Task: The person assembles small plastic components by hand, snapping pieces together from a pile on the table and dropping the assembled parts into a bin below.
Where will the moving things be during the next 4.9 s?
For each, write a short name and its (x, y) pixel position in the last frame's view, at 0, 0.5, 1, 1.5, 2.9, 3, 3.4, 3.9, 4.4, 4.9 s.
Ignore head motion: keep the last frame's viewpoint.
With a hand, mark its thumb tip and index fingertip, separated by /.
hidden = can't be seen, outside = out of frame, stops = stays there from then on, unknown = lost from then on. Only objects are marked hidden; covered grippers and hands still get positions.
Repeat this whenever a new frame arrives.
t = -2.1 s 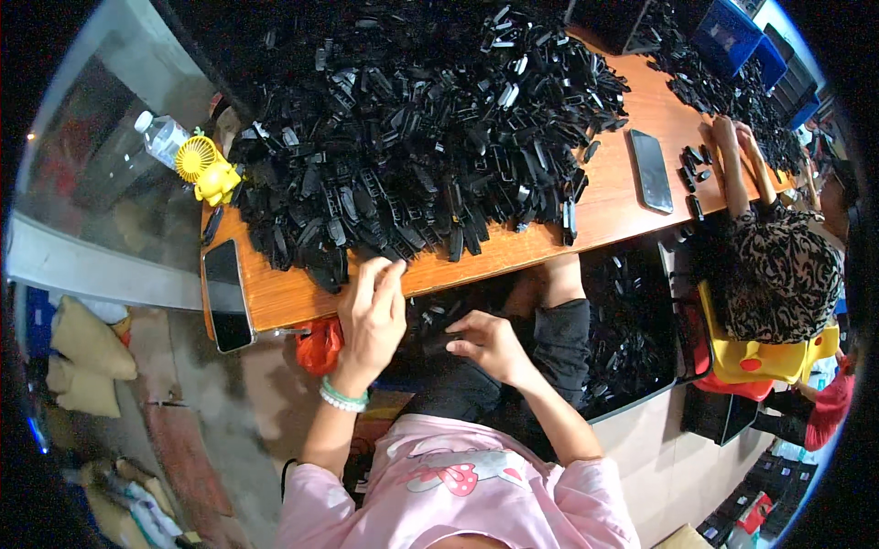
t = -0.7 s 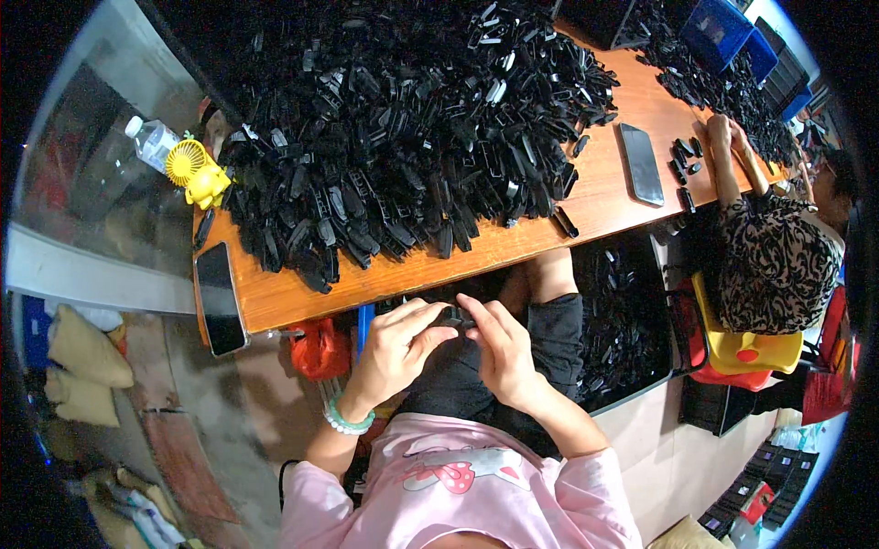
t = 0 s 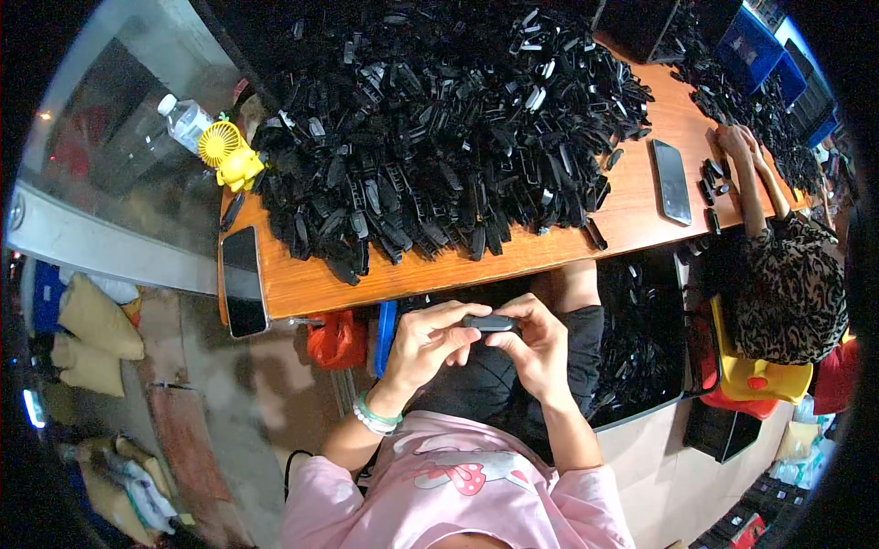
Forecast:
black plastic cover piece: (343, 273) (342, 273) (394, 302) (465, 325) hidden hidden hidden hidden hidden hidden
black plastic clip frame: (595, 235) (595, 235) (608, 238) (486, 327) hidden hidden hidden hidden hidden hidden
black plastic cover piece: hidden hidden hidden hidden hidden hidden (342, 257) (362, 273) (483, 315) (476, 316)
black plastic clip frame: hidden hidden hidden hidden hidden hidden (592, 198) (621, 218) (503, 318) (498, 321)
left hand: (476, 328)/(484, 303) (339, 281)/(343, 260) (389, 304)/(399, 293) (468, 339)/(463, 313) (338, 259)/(340, 238) (331, 259)/(333, 241) (347, 261)/(340, 256) (363, 282)/(359, 274) (484, 323)/(482, 300) (476, 325)/(472, 301)
right hand: (481, 335)/(494, 308) (499, 305)/(501, 294) (604, 246)/(604, 238) (487, 343)/(483, 305) (489, 317)/(485, 310) (511, 296)/(505, 292) (583, 193)/(598, 185) (612, 223)/(617, 209) (510, 332)/(501, 289) (505, 341)/(497, 295)

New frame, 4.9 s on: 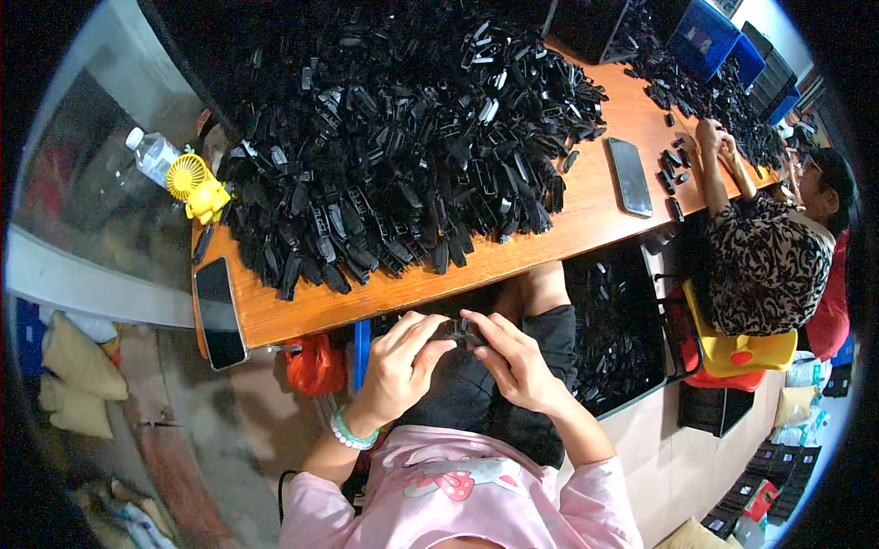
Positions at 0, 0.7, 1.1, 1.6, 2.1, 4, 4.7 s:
black plastic cover piece: (448, 329) (441, 332) (433, 354) hidden hidden hidden hidden
black plastic clip frame: (470, 332) (452, 332) (439, 359) hidden hidden hidden hidden
black plastic cover piece: hidden hidden hidden hidden hidden (293, 285) (300, 303)
left hand: (448, 337)/(442, 315) (448, 331)/(444, 316) (406, 335)/(410, 330) (297, 270)/(282, 260) (312, 273)/(297, 264) (299, 293)/(290, 287) (291, 293)/(288, 297)
right hand: (478, 351)/(466, 307) (462, 348)/(454, 308) (446, 360)/(442, 343) (556, 215)/(557, 209) (561, 218)/(570, 206) (457, 336)/(452, 316) (572, 208)/(569, 195)

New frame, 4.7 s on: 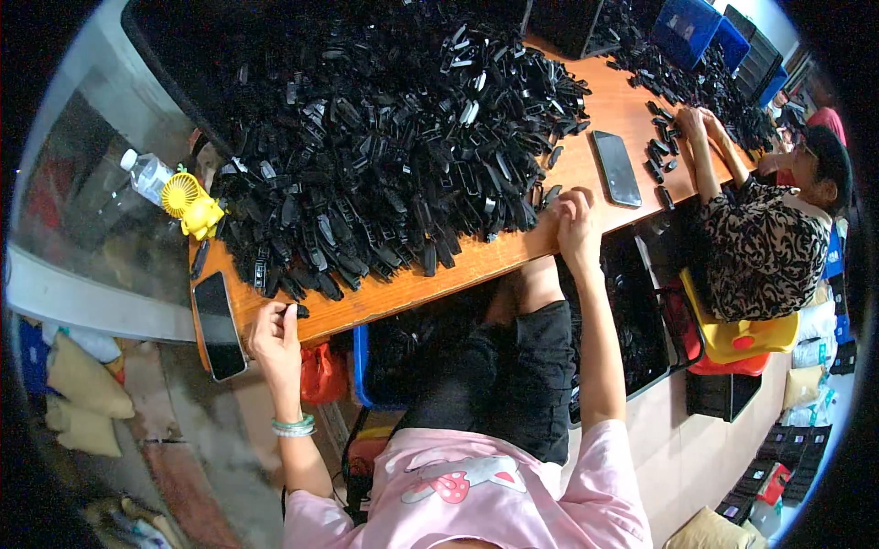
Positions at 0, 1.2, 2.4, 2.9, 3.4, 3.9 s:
black plastic cover piece: (295, 312) (427, 349) hidden hidden hidden hidden
black plastic clip frame: (552, 195) (444, 347) hidden hidden hidden hidden
black plastic cover piece: hidden hidden hidden (307, 298) (428, 339) (429, 345)
black plastic clip frame: hidden (537, 196) (537, 196) (538, 192) (466, 313) (449, 345)
left hand: (286, 303)/(284, 306) (432, 356)/(423, 337) (299, 292)/(293, 271) (306, 307)/(294, 306) (425, 350)/(423, 327) (431, 354)/(425, 331)
right hand: (559, 202)/(555, 190) (457, 359)/(444, 327) (442, 351)/(438, 335) (551, 207)/(545, 189) (480, 311)/(475, 267) (457, 361)/(440, 322)

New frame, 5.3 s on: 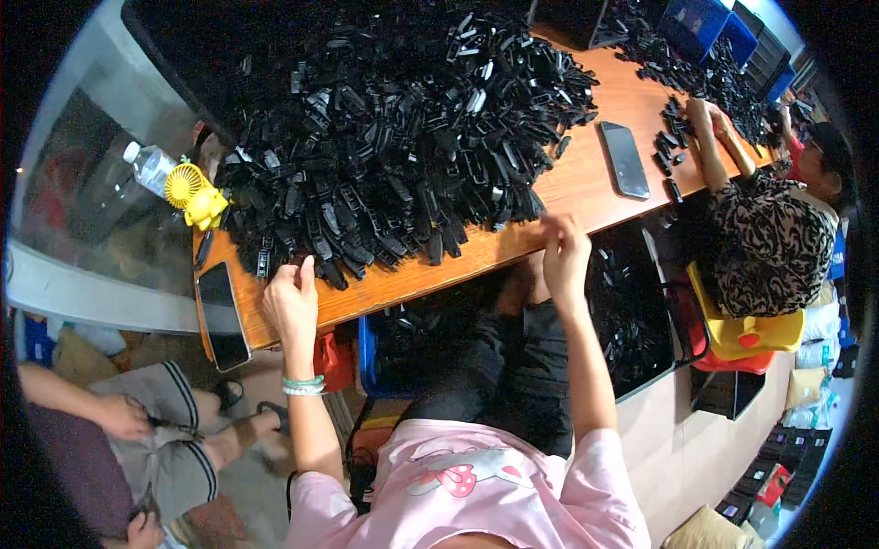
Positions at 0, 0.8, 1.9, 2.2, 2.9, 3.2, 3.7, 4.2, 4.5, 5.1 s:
black plastic cover piece: (298, 272) (442, 320) (458, 321) (452, 319) hidden hidden hidden hidden hidden hidden
black plastic clip frame: hidden (525, 249) (474, 321) (464, 323) hidden hidden hidden hidden hidden hidden
pile of black plastic parts: (394, 143) (394, 143) (394, 143) (394, 143) (394, 143) (394, 143) (394, 143) (418, 118) (411, 120) (399, 133)
left hand: (307, 255)/(300, 271) (444, 330)/(441, 304) (462, 332)/(456, 307) (455, 323)/(453, 296) (397, 422)/(419, 439) outside (386, 508)/(398, 475) (551, 295)/(575, 268) (539, 310)/(569, 288) (539, 317)/(570, 288)
right hand: (550, 224)/(543, 209) (528, 257)/(528, 250) (484, 341)/(469, 298) (470, 332)/(467, 285) (504, 284)/(506, 277) (571, 174)/(567, 163) (565, 147)/(571, 126) (595, 83)/(595, 71) (566, 31)/(560, 28) (525, 60)/(520, 55)

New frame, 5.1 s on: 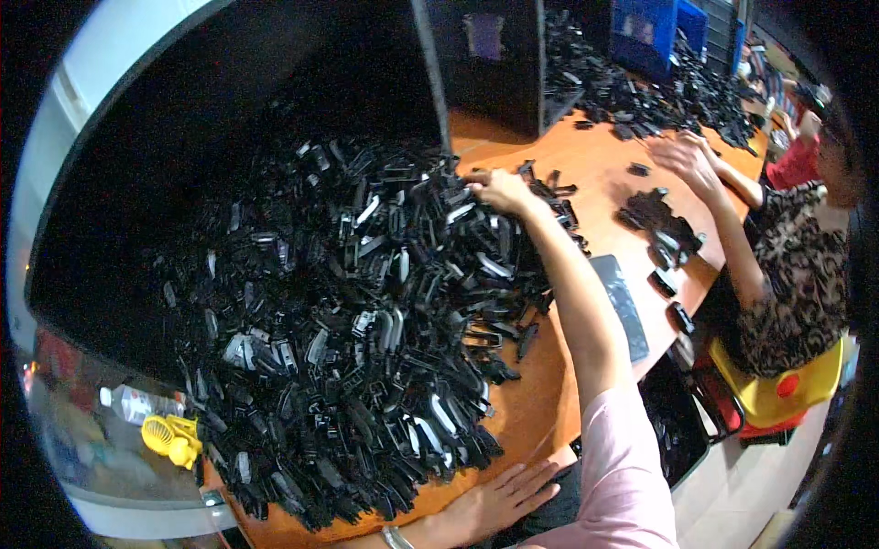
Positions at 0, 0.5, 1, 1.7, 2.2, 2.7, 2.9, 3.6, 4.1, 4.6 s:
pile of black plastic parts: (350, 323) (356, 309) (352, 329) (344, 342) (347, 343) (350, 353) (347, 352) (321, 390) (343, 398) (343, 398)
left hand: (523, 513)/(556, 479) (525, 527)/(551, 489) (535, 501)/(565, 466) (559, 466)/(581, 439) (568, 468)/(593, 433) (559, 465)/(576, 442) (548, 464)/(557, 451) (550, 448)/(567, 422) (556, 440)/(566, 415) (551, 466)/(558, 449)
right hand: (468, 185)/(463, 176) (523, 147)/(513, 154) (488, 150)/(471, 156) (358, 243)/(345, 221) (553, 187)/(557, 169) (488, 228)/(484, 225) (491, 238)/(488, 237) (548, 295)/(551, 272) (598, 321)/(612, 297) (591, 405)/(597, 383)

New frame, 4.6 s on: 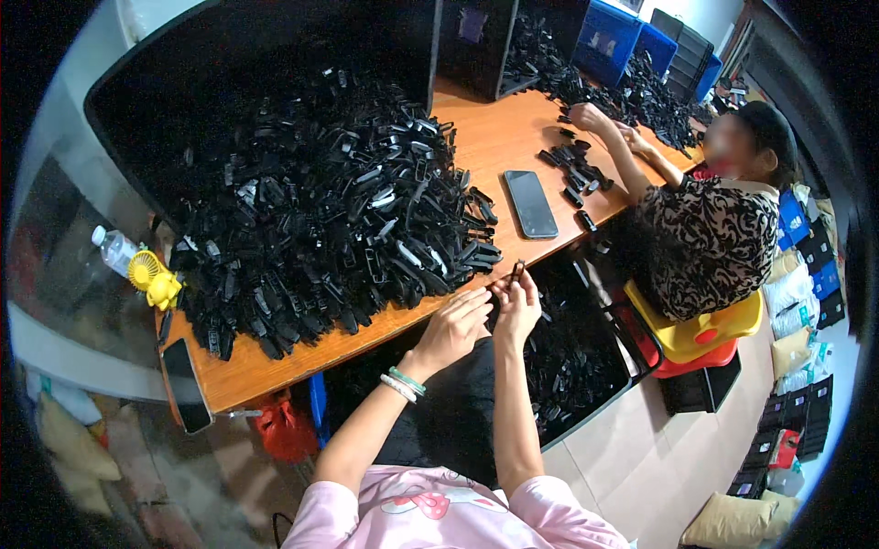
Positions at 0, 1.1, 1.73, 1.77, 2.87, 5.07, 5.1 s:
pile of black plastic parts: (332, 213) (306, 217) (306, 226) (303, 225) (302, 256) stops
black plastic clip frame: (516, 273) (303, 343) (305, 342) (305, 344) (366, 382) hidden hidden
black plastic clip frame: hidden hidden hidden hidden hidden (385, 298) (375, 319)
left hand: (481, 320)/(487, 301) (236, 263)/(218, 247) (247, 248)/(246, 240) (243, 246)/(241, 240) (353, 395)/(339, 378) (330, 354)/(335, 330) (338, 368)/(343, 343)
right hand: (513, 278)/(517, 263) (320, 369)/(301, 353) (311, 345)/(295, 328) (316, 346)/(300, 329) (381, 395)/(360, 368) (398, 292)/(397, 269) (392, 317)/(384, 298)

